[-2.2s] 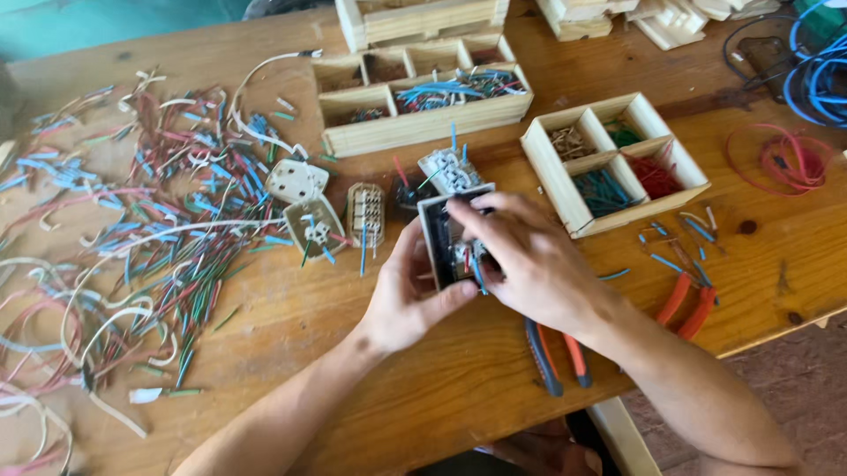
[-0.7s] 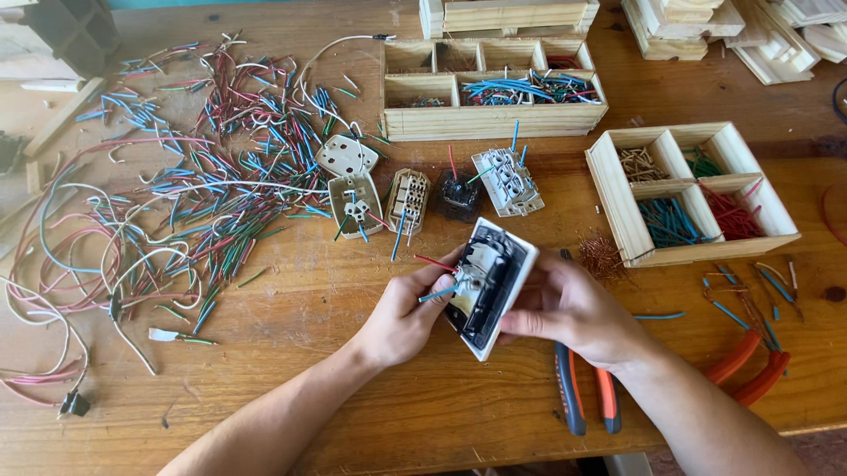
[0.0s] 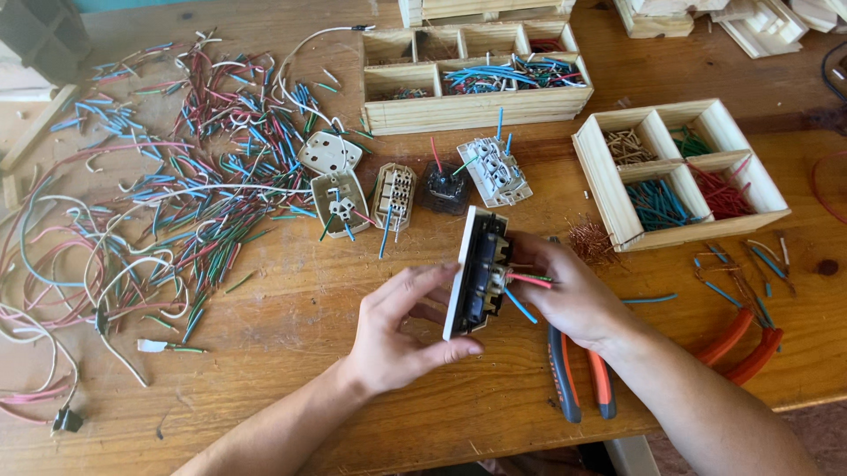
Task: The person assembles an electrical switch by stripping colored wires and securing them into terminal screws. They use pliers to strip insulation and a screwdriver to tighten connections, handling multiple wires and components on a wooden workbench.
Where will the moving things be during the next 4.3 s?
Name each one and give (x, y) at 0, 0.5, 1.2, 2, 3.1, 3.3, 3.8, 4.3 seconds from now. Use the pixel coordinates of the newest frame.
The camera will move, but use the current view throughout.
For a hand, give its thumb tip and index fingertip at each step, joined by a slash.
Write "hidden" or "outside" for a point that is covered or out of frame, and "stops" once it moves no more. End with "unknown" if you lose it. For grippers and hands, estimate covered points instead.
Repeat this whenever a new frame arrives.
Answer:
black switch with white faceplate: (478, 274) (463, 281) (483, 301) (409, 281) stops
orange-handled screwdriver: hidden hidden (634, 314) (475, 317) (499, 300) (502, 313) (481, 310) (492, 305)
short green wire: hidden (439, 302) (458, 300) (403, 306) (415, 292) (424, 306) (426, 306) (427, 292)
short blue wire: (520, 305) (415, 307) (429, 298) (369, 307) (388, 304) (390, 315) (395, 312) (397, 297)
left hand: (477, 352)/(452, 269) (484, 332)/(437, 243) (482, 354)/(478, 266) (423, 326)/(397, 243) (425, 320)/(397, 242) (424, 325)/(399, 246) (422, 318)/(400, 244) (423, 315)/(408, 244)
right hand: (502, 283)/(484, 240) (497, 313)/(482, 294) (624, 325)/(629, 298) (493, 328)/(470, 322) (514, 311)/(482, 296) (517, 318)/(485, 305) (491, 307)/(472, 317) (480, 310)/(478, 311)

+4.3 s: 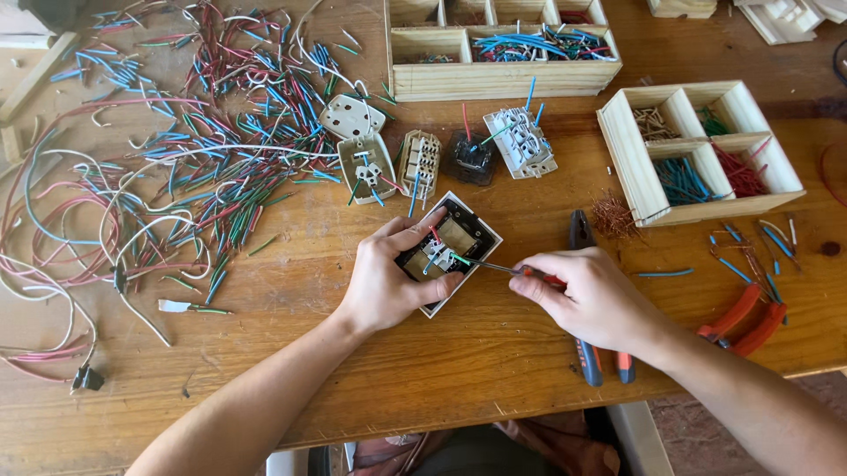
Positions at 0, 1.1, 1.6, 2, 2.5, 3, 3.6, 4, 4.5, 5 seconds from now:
black switch with white faceplate: (447, 251) (444, 256) (442, 253) (450, 247) (445, 256) (435, 255) (427, 226) (450, 232) (451, 248) (448, 264)
orange-handled screwdriver: (525, 272) (516, 270) (515, 267) (531, 258) (521, 281) (519, 271) (489, 269) (501, 257) (516, 243) (516, 243)
short green wire: (461, 259) (460, 257) (457, 257) (464, 255) (449, 276) (441, 271) (445, 257) (472, 275) (506, 267) (529, 233)
short blue wire: (430, 263) (429, 259) (427, 261) (430, 261) (426, 271) (421, 267) (425, 256) (456, 271) (455, 279) (454, 281)
left hand: (456, 281)/(442, 211) (455, 279)/(443, 212) (452, 279)/(433, 211) (457, 278)/(437, 206) (455, 286)/(435, 213) (448, 284)/(425, 213) (441, 259)/(416, 190) (468, 274)/(451, 203) (469, 283)/(454, 215) (474, 293)/(454, 234)
right hand: (515, 277)/(510, 278) (519, 267)/(509, 259) (512, 268)/(501, 260) (516, 269)/(516, 230) (530, 286)/(517, 281) (518, 274)/(506, 260) (509, 265)/(502, 259) (482, 269)/(475, 260) (501, 269)/(489, 262) (527, 238)/(507, 237)

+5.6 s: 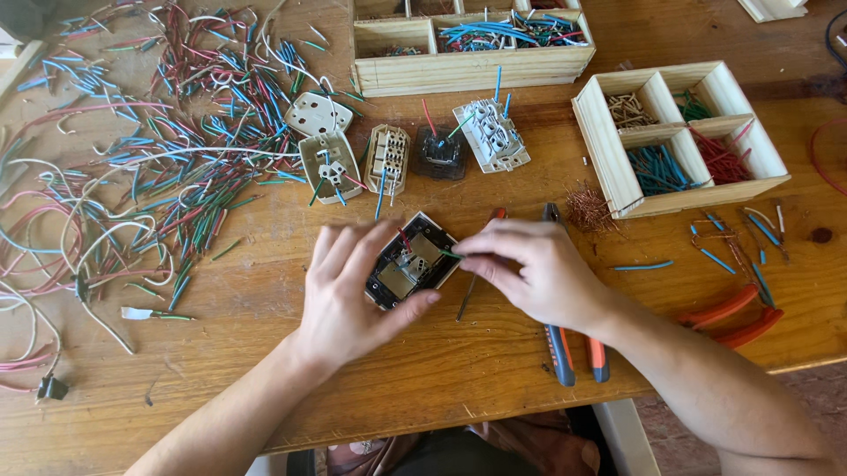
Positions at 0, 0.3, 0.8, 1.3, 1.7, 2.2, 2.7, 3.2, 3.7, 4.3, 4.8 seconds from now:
orange-handled screwdriver: (482, 258) (482, 258) (482, 258) (482, 258) (482, 258) (482, 258) (482, 258) (482, 258) (483, 261) (524, 249) (515, 239)
short green wire: (453, 255) (456, 276) (600, 256) (755, 203) (770, 114) (707, 96) hidden hidden hidden hidden hidden
short blue wire: (406, 268) hidden hidden hidden hidden hidden hidden (400, 255) (388, 266) (374, 279) (417, 286)
left hand: (437, 296)/(402, 223) (443, 275)/(446, 272) (582, 263)/(577, 266) (635, 218)/(639, 190) (637, 207)/(639, 197) (640, 213)/(650, 182) (644, 236)/(653, 195) (350, 209)/(363, 220) (418, 288)/(400, 231) (425, 290)/(381, 206) (424, 283)/(400, 225)
right hand: (464, 258)/(449, 251) (472, 274)/(465, 273) (626, 244)/(621, 244) (777, 214)/(775, 210) (795, 123)/(782, 112) (725, 93)/(724, 93) (673, 182)/(670, 183) (462, 271)/(462, 262) (501, 244)/(492, 242) (501, 268)/(514, 268) (482, 254)/(479, 270)

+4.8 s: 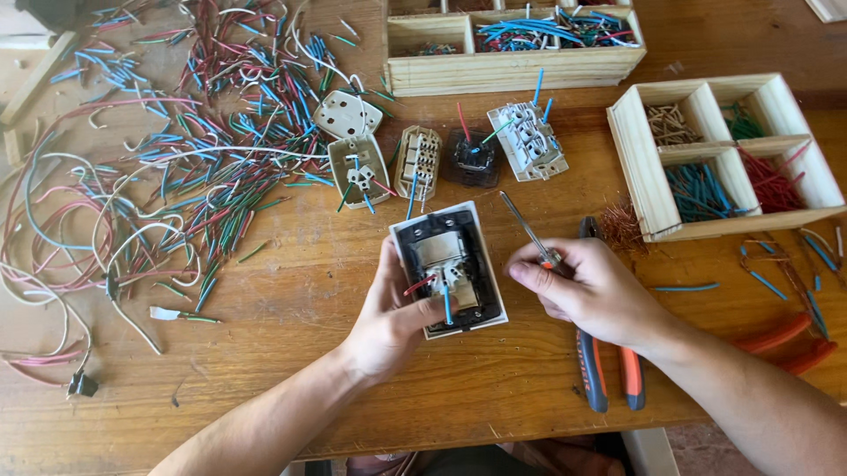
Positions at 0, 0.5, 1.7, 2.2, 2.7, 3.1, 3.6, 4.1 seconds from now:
black switch with white faceplate: (447, 270) (475, 264) (448, 252) (451, 253) (444, 256) stops
orange-handled screwdriver: (549, 259) (567, 238) (532, 283) (537, 291) (520, 276) (523, 275) (521, 273) (522, 268)
short blue wire: (447, 307) (498, 258) (446, 263) (452, 267) (448, 258) (447, 258) (439, 252) (442, 248)
left hand: (454, 303)/(430, 240) (380, 253)/(407, 246) (430, 269)/(433, 224) (438, 271)/(436, 228) (432, 264)/(439, 237) (429, 266)/(432, 231) (423, 262)/(429, 231) (424, 261)/(429, 231)
right hand: (516, 275)/(510, 291) (543, 251)/(532, 266) (539, 296)/(514, 275) (536, 281)/(509, 298) (512, 278)/(505, 270) (526, 278)/(516, 269) (530, 276)/(520, 262) (529, 270)/(524, 265)

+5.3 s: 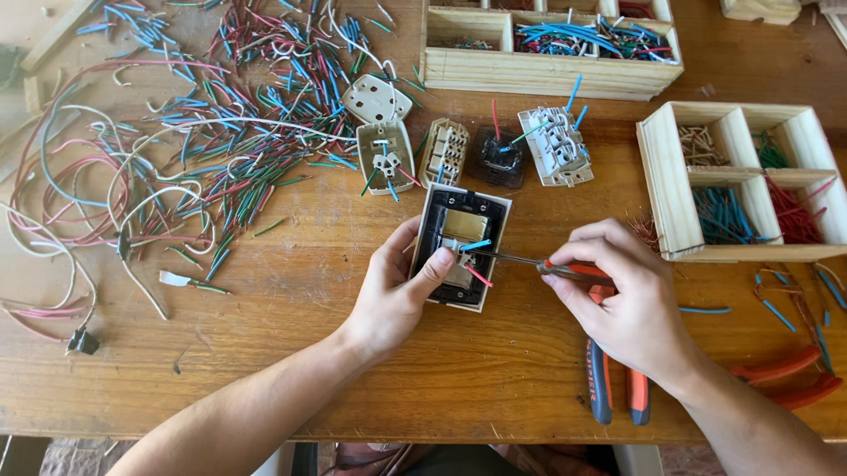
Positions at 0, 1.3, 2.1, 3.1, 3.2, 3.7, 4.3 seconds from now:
black switch with white faceplate: (459, 247) (472, 266) (461, 292) (492, 298) stops
orange-handled screwdriver: (549, 267) hidden (572, 281) stops
short blue wire: (476, 245) (500, 280) (538, 288) (664, 333) (692, 342) (753, 290) (754, 214)
left hand: (451, 254)/(453, 227) (474, 278)/(459, 246) (457, 286)/(442, 248) (637, 335)/(640, 326) (661, 343)/(673, 335) (699, 294)/(707, 261) (663, 230)/(703, 204)
right hand: (550, 273)/(555, 264) (512, 280)/(517, 285) (562, 288)/(555, 288) (687, 334)/(676, 328) (712, 342)/(696, 339) (770, 305)/(782, 297) (757, 220)/(758, 218)

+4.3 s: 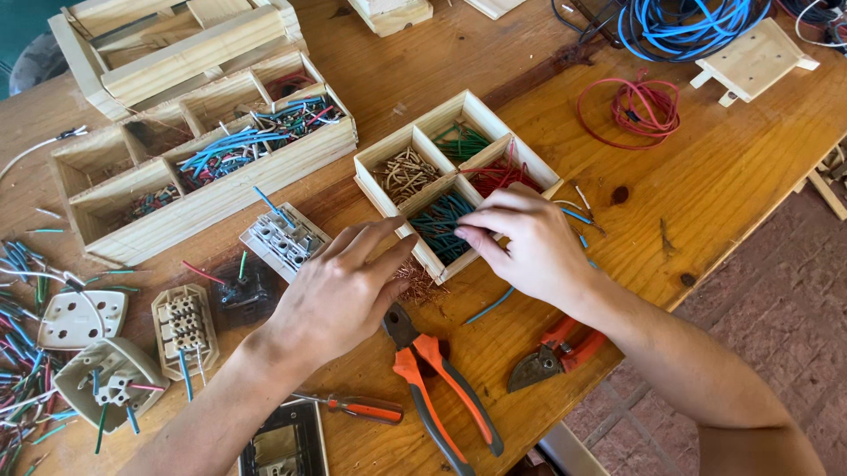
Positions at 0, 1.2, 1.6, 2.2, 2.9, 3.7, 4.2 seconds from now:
black switch with white faceplate: (285, 447) outside outside outside outside outside outside
orange-handled screwdriver: (347, 405) (349, 419) outside (371, 454) (367, 451) outside outside
left hand: (401, 281)/(413, 241) outside/(263, 459) outside/(248, 474) outside/(233, 469) outside/(230, 472) outside/(217, 473) outside
right hand: (455, 231)/(457, 227) (374, 415)/(338, 396) (379, 474)/(364, 464) (383, 439)/(371, 452) (376, 436)/(367, 452) (328, 458)/(297, 448) (320, 462)/(293, 472)

